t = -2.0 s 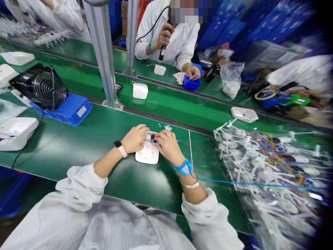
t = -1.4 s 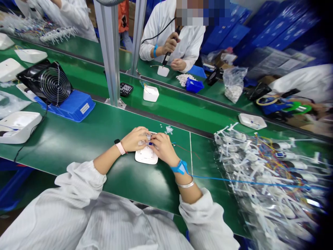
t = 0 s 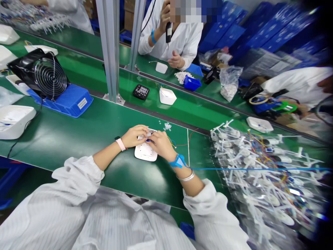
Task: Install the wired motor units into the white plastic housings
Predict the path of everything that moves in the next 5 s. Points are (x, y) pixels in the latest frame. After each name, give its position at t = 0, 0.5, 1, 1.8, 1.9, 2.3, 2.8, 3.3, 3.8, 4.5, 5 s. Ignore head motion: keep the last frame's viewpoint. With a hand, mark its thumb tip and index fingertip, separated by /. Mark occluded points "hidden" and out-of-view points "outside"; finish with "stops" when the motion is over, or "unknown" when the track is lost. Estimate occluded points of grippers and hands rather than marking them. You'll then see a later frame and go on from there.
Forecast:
left hand: (147, 138)/(147, 138) (147, 139)/(147, 139) (142, 136)/(146, 134) (142, 132)/(147, 126) (142, 132)/(147, 126) (140, 128)/(145, 124) (141, 139)/(145, 136) (141, 139)/(146, 135) (145, 137)/(149, 134) (139, 136)/(140, 136) (139, 136)/(142, 135)
right hand: (147, 142)/(147, 140) (150, 140)/(150, 138) (150, 141)/(150, 139) (140, 139)/(141, 140) (141, 139)/(142, 140) (142, 138)/(143, 142) (146, 137)/(145, 141) (147, 137)/(145, 139) (147, 137)/(146, 137) (149, 140)/(153, 137) (152, 137)/(151, 134)

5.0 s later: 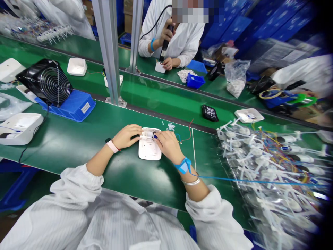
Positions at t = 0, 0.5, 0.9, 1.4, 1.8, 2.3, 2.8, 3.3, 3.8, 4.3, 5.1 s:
left hand: (141, 138)/(143, 137) (141, 137)/(144, 136) (141, 137)/(143, 136) (141, 137)/(143, 137) (141, 138)/(143, 138) (141, 141)/(144, 134) (141, 152)/(145, 128) (142, 151)/(146, 127) (145, 134)/(145, 135) (146, 137)/(145, 136) (140, 126)/(140, 126)
right hand: (154, 139)/(153, 136) (149, 141)/(149, 139) (148, 141)/(149, 141) (151, 144)/(149, 141) (148, 147)/(149, 144) (143, 141)/(140, 140) (143, 142)/(142, 143) (142, 142)/(141, 143) (150, 142)/(149, 138) (151, 141)/(149, 140) (153, 141)/(152, 139)

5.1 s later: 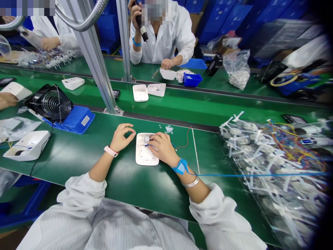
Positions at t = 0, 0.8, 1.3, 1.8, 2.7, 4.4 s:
white plastic housing: (147, 150) (147, 154) (147, 155) (148, 158) (150, 151) (154, 99)
wired motor unit with tubes: (148, 140) (149, 139) (152, 136) (153, 138) (150, 135) (154, 87)
left hand: (134, 132)/(134, 133) (142, 140)/(143, 142) (143, 136)/(145, 137) (136, 126)/(138, 124) (136, 127)/(138, 125) (140, 131)/(142, 130)

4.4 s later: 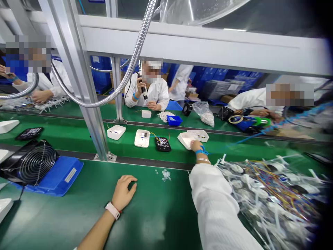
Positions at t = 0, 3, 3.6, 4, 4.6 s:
white plastic housing: hidden (201, 150) (191, 146) (147, 190) (146, 193)
left hand: (135, 183)/(137, 182) (138, 170)/(136, 162) (121, 177)/(121, 172) (120, 181)/(121, 176) (147, 207)/(151, 195)

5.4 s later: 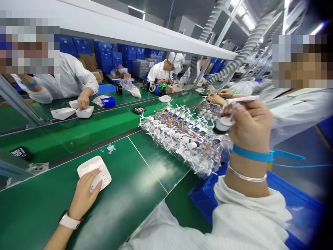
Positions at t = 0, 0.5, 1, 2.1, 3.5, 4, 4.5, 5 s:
wired motor unit with tubes: (224, 123) (92, 216) hidden (40, 167) (81, 157) (81, 160) stops
left hand: (102, 182)/(102, 171) (95, 196)/(98, 178) unknown
right hand: (234, 108)/(234, 101) (98, 197)/(91, 174) (114, 138)/(115, 140) (117, 144)/(116, 147) (80, 149)/(80, 153) stops

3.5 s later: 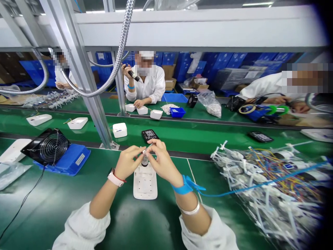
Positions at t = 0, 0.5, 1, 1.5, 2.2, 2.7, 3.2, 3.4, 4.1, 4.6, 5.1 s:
wired motor unit with tubes: (145, 160) (144, 163) (143, 163) (143, 164) (143, 157) (143, 158) (144, 162) (140, 159) (124, 149) stops
left hand: (144, 154)/(147, 149) (146, 155)/(149, 151) (145, 155)/(148, 150) (145, 156)/(148, 150) (145, 154)/(148, 147) (145, 155)/(148, 148) (146, 157)/(149, 149) (143, 152)/(145, 149) (119, 143)/(119, 141) (119, 143)/(118, 141) (122, 144)/(121, 142)
right hand: (147, 153)/(146, 156) (150, 154)/(148, 156) (148, 154)/(147, 156) (149, 154)/(148, 157) (149, 151)/(148, 154) (146, 152)/(148, 154) (145, 152)/(148, 154) (144, 152)/(146, 153) (171, 143)/(171, 145) (168, 144)/(169, 146) (168, 145)/(168, 147)

